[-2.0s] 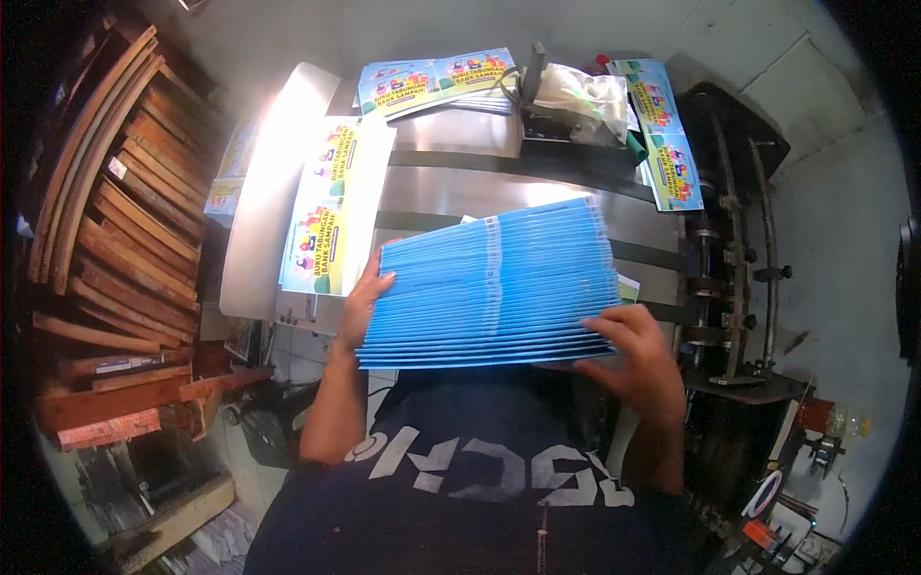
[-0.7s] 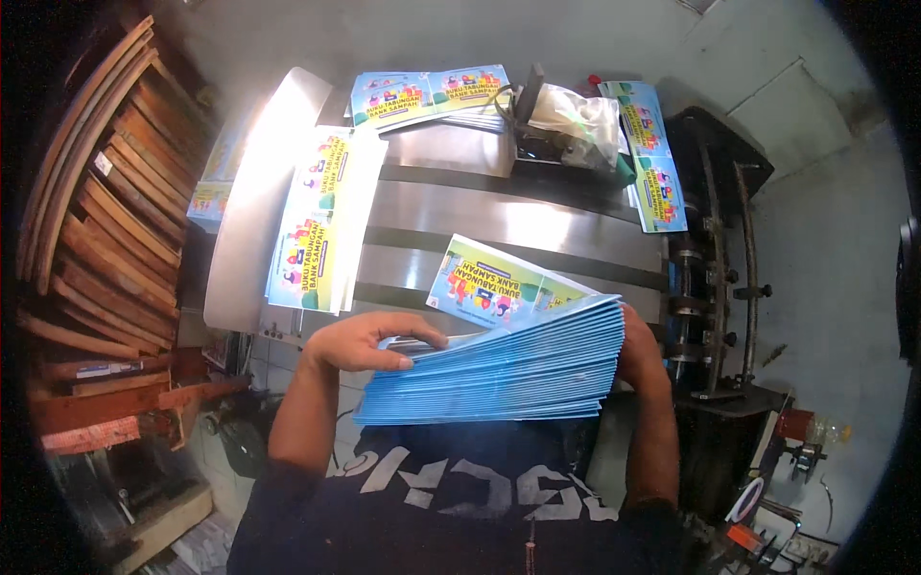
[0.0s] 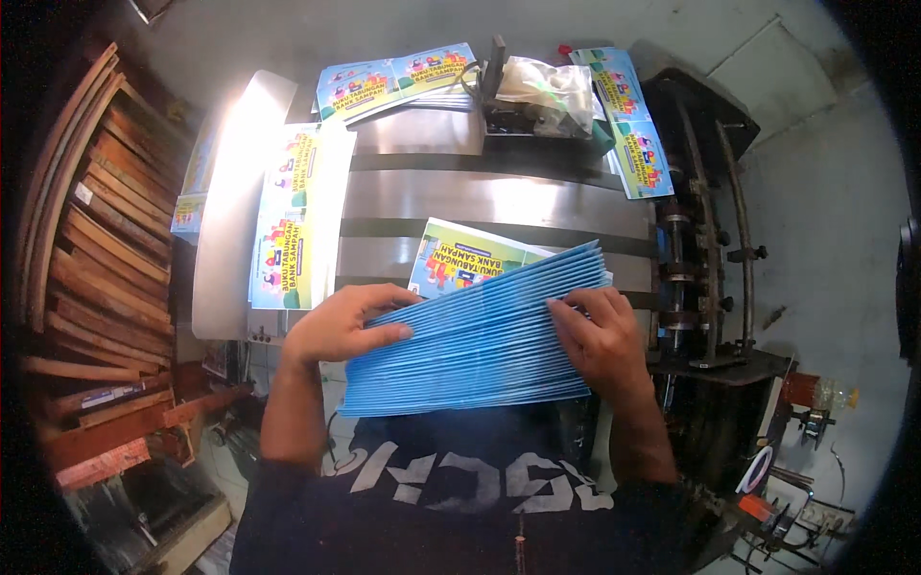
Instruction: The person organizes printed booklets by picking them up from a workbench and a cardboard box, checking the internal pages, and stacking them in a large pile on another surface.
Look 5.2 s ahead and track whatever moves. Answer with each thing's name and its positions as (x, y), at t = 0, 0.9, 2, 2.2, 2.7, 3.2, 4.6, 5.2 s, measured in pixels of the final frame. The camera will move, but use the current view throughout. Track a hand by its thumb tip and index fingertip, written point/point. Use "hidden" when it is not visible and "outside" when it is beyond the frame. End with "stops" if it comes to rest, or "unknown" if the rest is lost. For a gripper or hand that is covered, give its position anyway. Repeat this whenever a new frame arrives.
thick stack of blue booklets: (479, 345) (480, 334) (475, 334) (475, 335) (474, 336) (477, 353) (471, 354) (476, 368)
blue and yellow printed booklet: (497, 259) (497, 259) (497, 259) (497, 259) (497, 259) (497, 259) (497, 259) (510, 275)
left hand: (409, 339)/(419, 305) (415, 355)/(416, 276) (409, 319)/(414, 273) (409, 319)/(419, 278) (409, 322)/(422, 280) (414, 340)/(430, 298) (413, 324)/(426, 307) (420, 363)/(428, 346)
right hand: (561, 323)/(559, 307) (539, 311)/(534, 298) (530, 300)/(522, 286) (529, 302)/(523, 291) (515, 303)/(528, 289) (540, 270)/(536, 262) (528, 294)/(518, 283) (577, 310)/(561, 266)

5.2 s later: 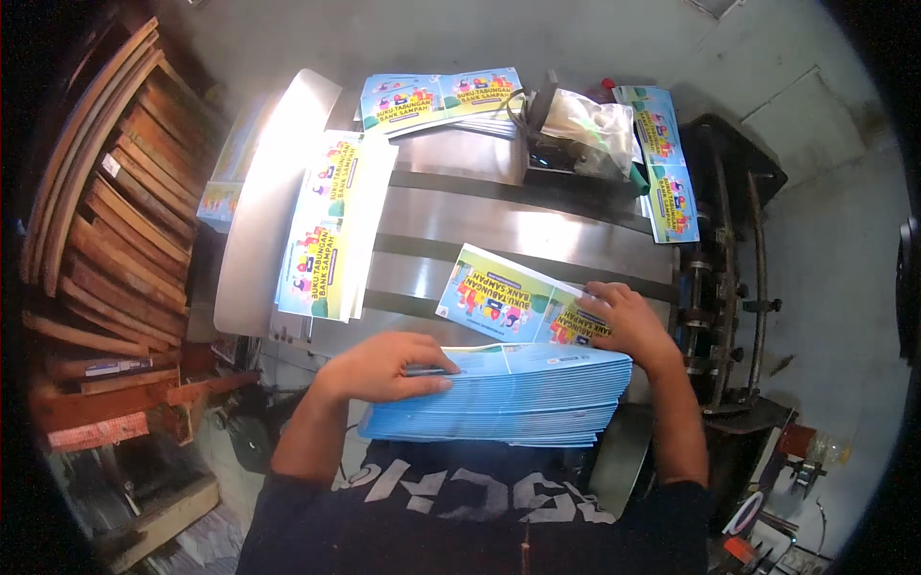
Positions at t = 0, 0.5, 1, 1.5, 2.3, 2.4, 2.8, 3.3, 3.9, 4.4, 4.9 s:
thick stack of blue booklets: (497, 395) (502, 403) (502, 390) (508, 364) (498, 374) (493, 373) (481, 374) (487, 346) (485, 364) (476, 368) (493, 273)
blue and yellow printed booklet: (535, 306) (543, 320) (554, 316) (673, 200) (638, 211) (626, 205) (544, 288) hidden hidden hidden hidden
left hand: (444, 386)/(453, 369) (439, 424)/(452, 375) (415, 400)/(457, 356) (393, 372)/(439, 330) (405, 399)/(450, 338) (405, 398)/(449, 337) (401, 392)/(431, 317) (364, 260)/(414, 288) (321, 313)/(371, 276) (370, 413)/(365, 308) (417, 317)/(392, 256)
right hand: (595, 348)/(585, 303) (596, 386)/(583, 349) (604, 395)/(603, 365) (721, 301)/(720, 284) (708, 297)/(726, 262) (677, 313)/(690, 252) (430, 288)/(454, 280) (642, 294)/(598, 295) (636, 387)/(609, 328) (566, 448)/(589, 355) (575, 321)/(586, 290)

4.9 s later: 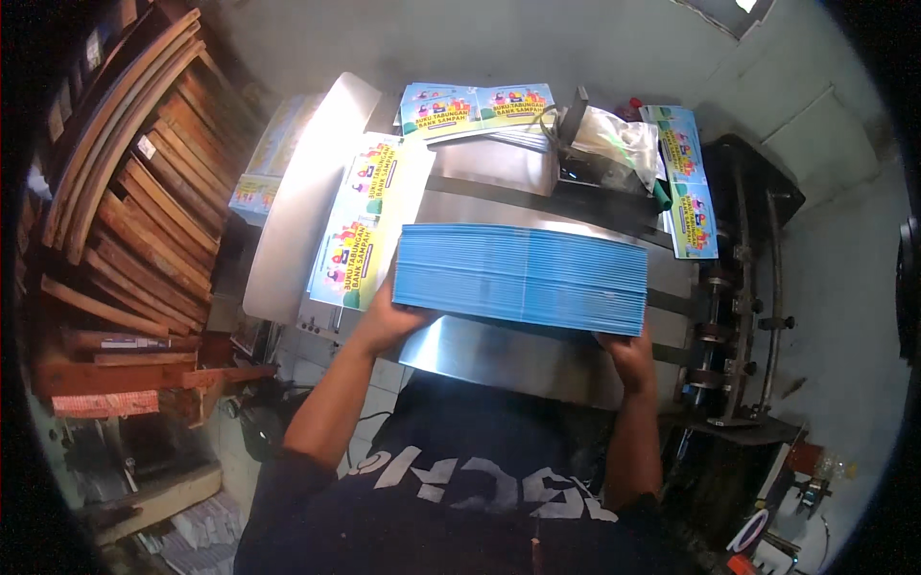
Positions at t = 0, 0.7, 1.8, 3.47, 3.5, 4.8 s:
thick stack of blue booklets: (522, 277) (523, 273) (506, 386) (513, 376) (512, 381) (514, 307)
thin bundle of blue and yellow booklets: (686, 178) (686, 178) (686, 178) (537, 331) (532, 334) hidden
left hand: (447, 314)/(427, 255) (452, 292)/(427, 233) (441, 390)/(435, 376) (387, 301)/(437, 312) (376, 302)/(436, 312) (433, 352)/(411, 283)
right hand: (597, 329)/(609, 299) (602, 297)/(611, 270) (434, 355)/(438, 300) (525, 333)/(506, 296) (521, 336)/(502, 298) (602, 373)/(632, 290)

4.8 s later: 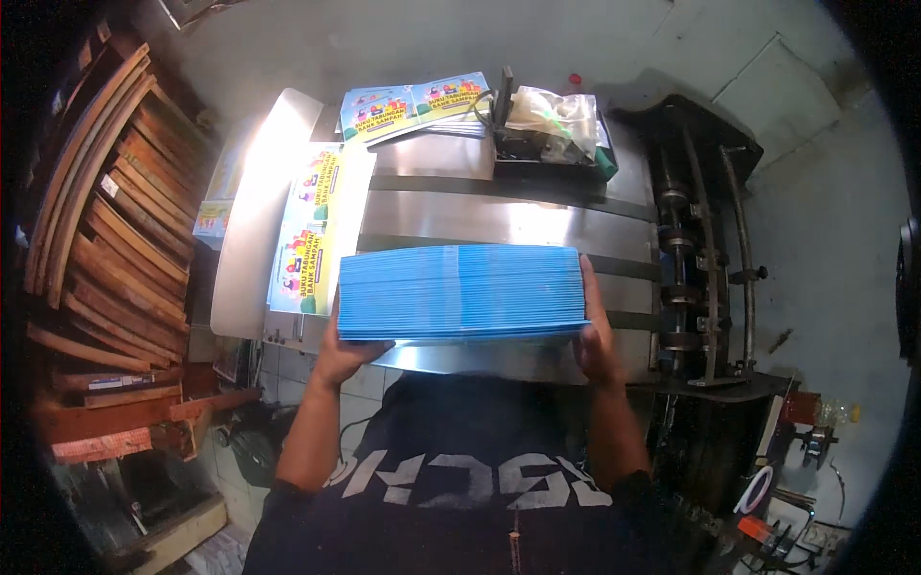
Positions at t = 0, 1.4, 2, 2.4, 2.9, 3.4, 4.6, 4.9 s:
thick stack of blue booklets: (460, 292) (461, 319) (467, 309) (311, 403) (240, 490) (270, 535) outside (153, 570)
left hand: (390, 348)/(361, 284) (365, 360)/(352, 310) (403, 358)/(358, 302) (285, 469)/(253, 435) (263, 552)/(251, 555) outside outside outside/(175, 563)
right hand: (557, 346)/(582, 260) (568, 346)/(585, 294) (579, 316)/(593, 276) (414, 364)/(425, 314) (236, 399)/(229, 376) (199, 437)/(199, 433) unknown

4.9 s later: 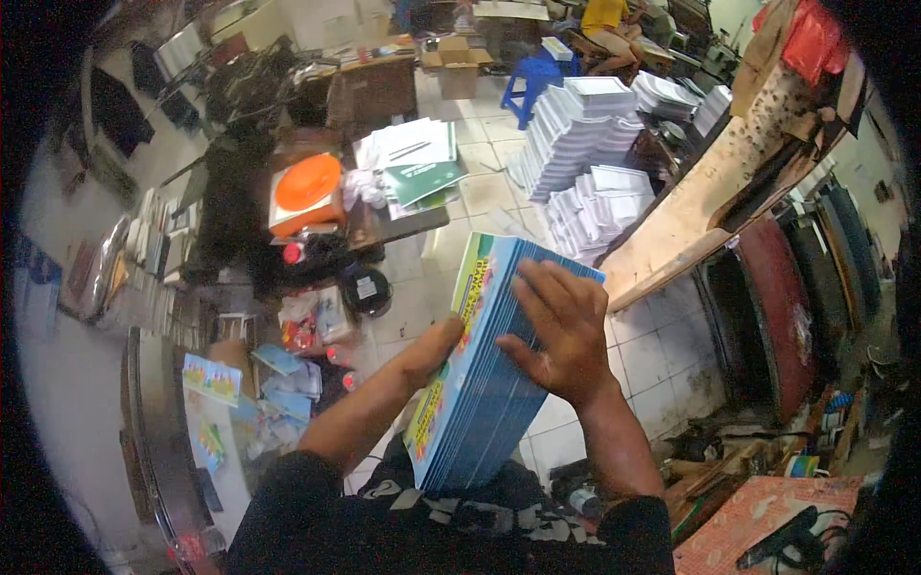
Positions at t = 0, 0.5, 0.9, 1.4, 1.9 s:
thick stack of blue booklets: (486, 359) (551, 216) (548, 136) (563, 97) (575, 87)
left hand: (468, 311)/(494, 331) (534, 195)/(552, 222) (534, 132)/(550, 152) (549, 96)/(563, 115) (564, 80)/(576, 103)
right hand: (500, 337)/(516, 282) (575, 179)/(588, 143) (579, 94)/(582, 75) (590, 53)/(588, 54) (603, 52)/(602, 51)

